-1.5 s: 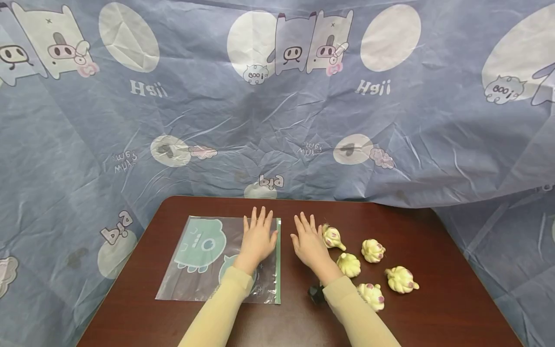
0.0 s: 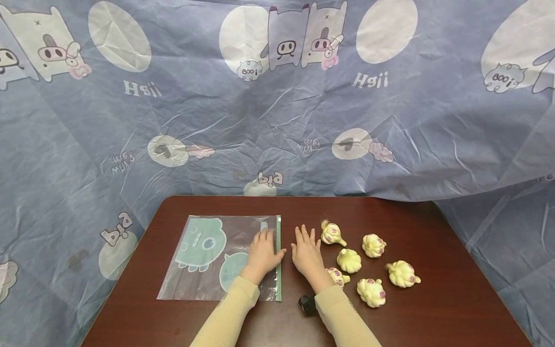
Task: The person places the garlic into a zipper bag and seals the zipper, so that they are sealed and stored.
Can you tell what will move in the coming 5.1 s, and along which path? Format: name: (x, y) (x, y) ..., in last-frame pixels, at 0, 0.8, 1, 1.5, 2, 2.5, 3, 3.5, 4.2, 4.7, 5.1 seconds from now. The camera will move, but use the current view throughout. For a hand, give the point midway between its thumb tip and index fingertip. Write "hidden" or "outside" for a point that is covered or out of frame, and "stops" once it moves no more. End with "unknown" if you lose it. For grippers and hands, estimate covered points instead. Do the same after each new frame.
clear zipper bag with green print: (223, 258) (223, 258) (223, 258) (221, 258) (220, 258) (222, 257) (230, 256) (239, 256) stops
left hand: (285, 240) (277, 243) (275, 243) (271, 245) (273, 244) (270, 241) (249, 236) (235, 234) (256, 239) (269, 242) (270, 242)
right hand: (300, 236) (299, 236) (296, 235) (286, 235) (278, 238) (280, 243) (287, 241) (291, 235) (298, 240) (293, 240) (288, 229)

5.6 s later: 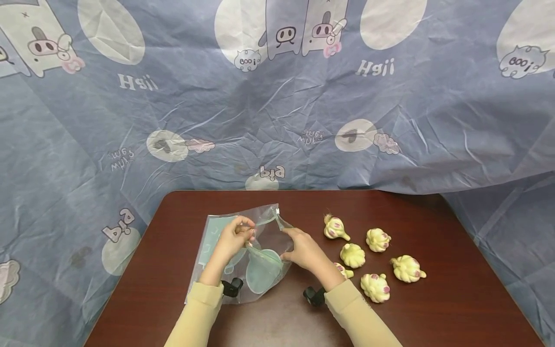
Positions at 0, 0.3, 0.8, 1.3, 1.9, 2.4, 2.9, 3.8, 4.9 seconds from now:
garlic bulb with purple streaks: (407, 269) (407, 269) (407, 269) (407, 269) (407, 269) (407, 269) (407, 269) (407, 269) (372, 229)
right hand: (287, 243) (291, 245) (295, 243) (292, 238) (338, 225) (411, 238) (416, 258) (412, 267) (377, 227)

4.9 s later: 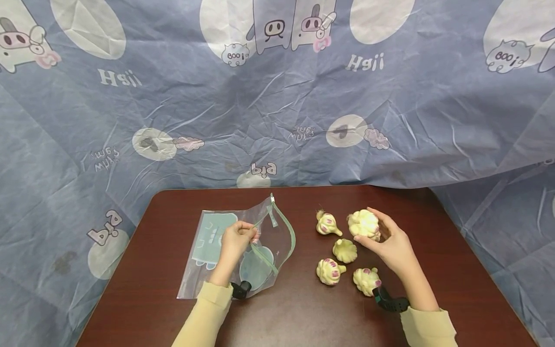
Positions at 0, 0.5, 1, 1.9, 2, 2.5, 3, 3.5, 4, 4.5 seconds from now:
garlic bulb with purple streaks: (364, 225) (312, 221) (278, 232) (277, 244) (277, 246) (277, 247) (269, 246) stops
right hand: (368, 222) (316, 220) (283, 232) (280, 244) (281, 246) (282, 246) (287, 236) (338, 226) (375, 242) (379, 262)

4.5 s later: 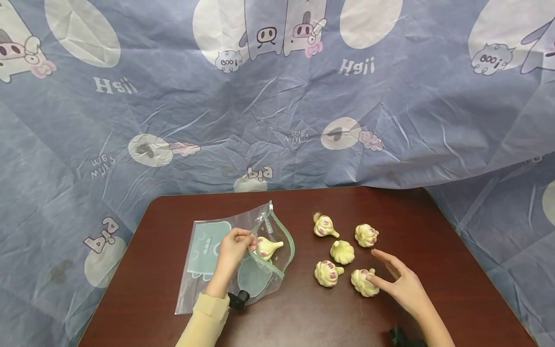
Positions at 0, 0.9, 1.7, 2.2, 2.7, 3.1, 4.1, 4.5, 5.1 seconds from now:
garlic bulb with purple streaks: (364, 281) (364, 281) (372, 280) (357, 255) (309, 236) (281, 239) (269, 256) (268, 260) (258, 261)
right hand: (375, 263) (365, 285) (373, 278) (356, 253) (311, 237) (284, 240) (276, 256) (272, 261) (288, 246)

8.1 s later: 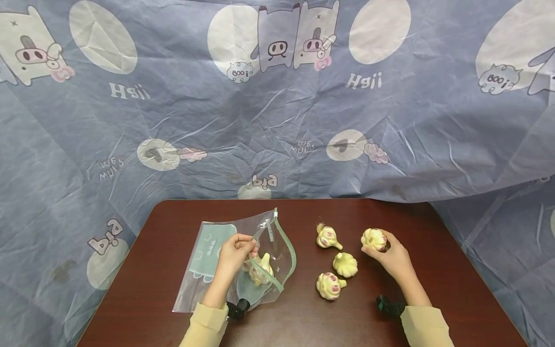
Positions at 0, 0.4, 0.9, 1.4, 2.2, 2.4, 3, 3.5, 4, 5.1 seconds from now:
garlic bulb with purple streaks: (375, 241) (362, 229) (332, 226) (299, 235) (280, 253) (278, 255) (276, 264) stops
right hand: (378, 239) (364, 226) (334, 225) (300, 236) (281, 253) (279, 256) (274, 261) (284, 257) (329, 245) (351, 261)

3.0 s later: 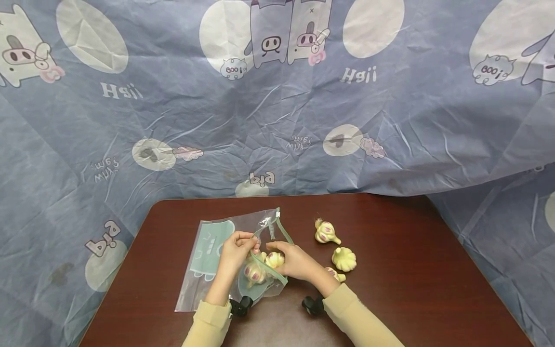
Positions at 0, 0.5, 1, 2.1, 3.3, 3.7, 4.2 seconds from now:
pale yellow garlic bulb: (344, 259) (344, 259) (344, 259) (344, 259) (347, 250) (329, 237) (299, 240)
right hand: (274, 258) (284, 253) (328, 240) (349, 255) (352, 248) (334, 237) (305, 240)

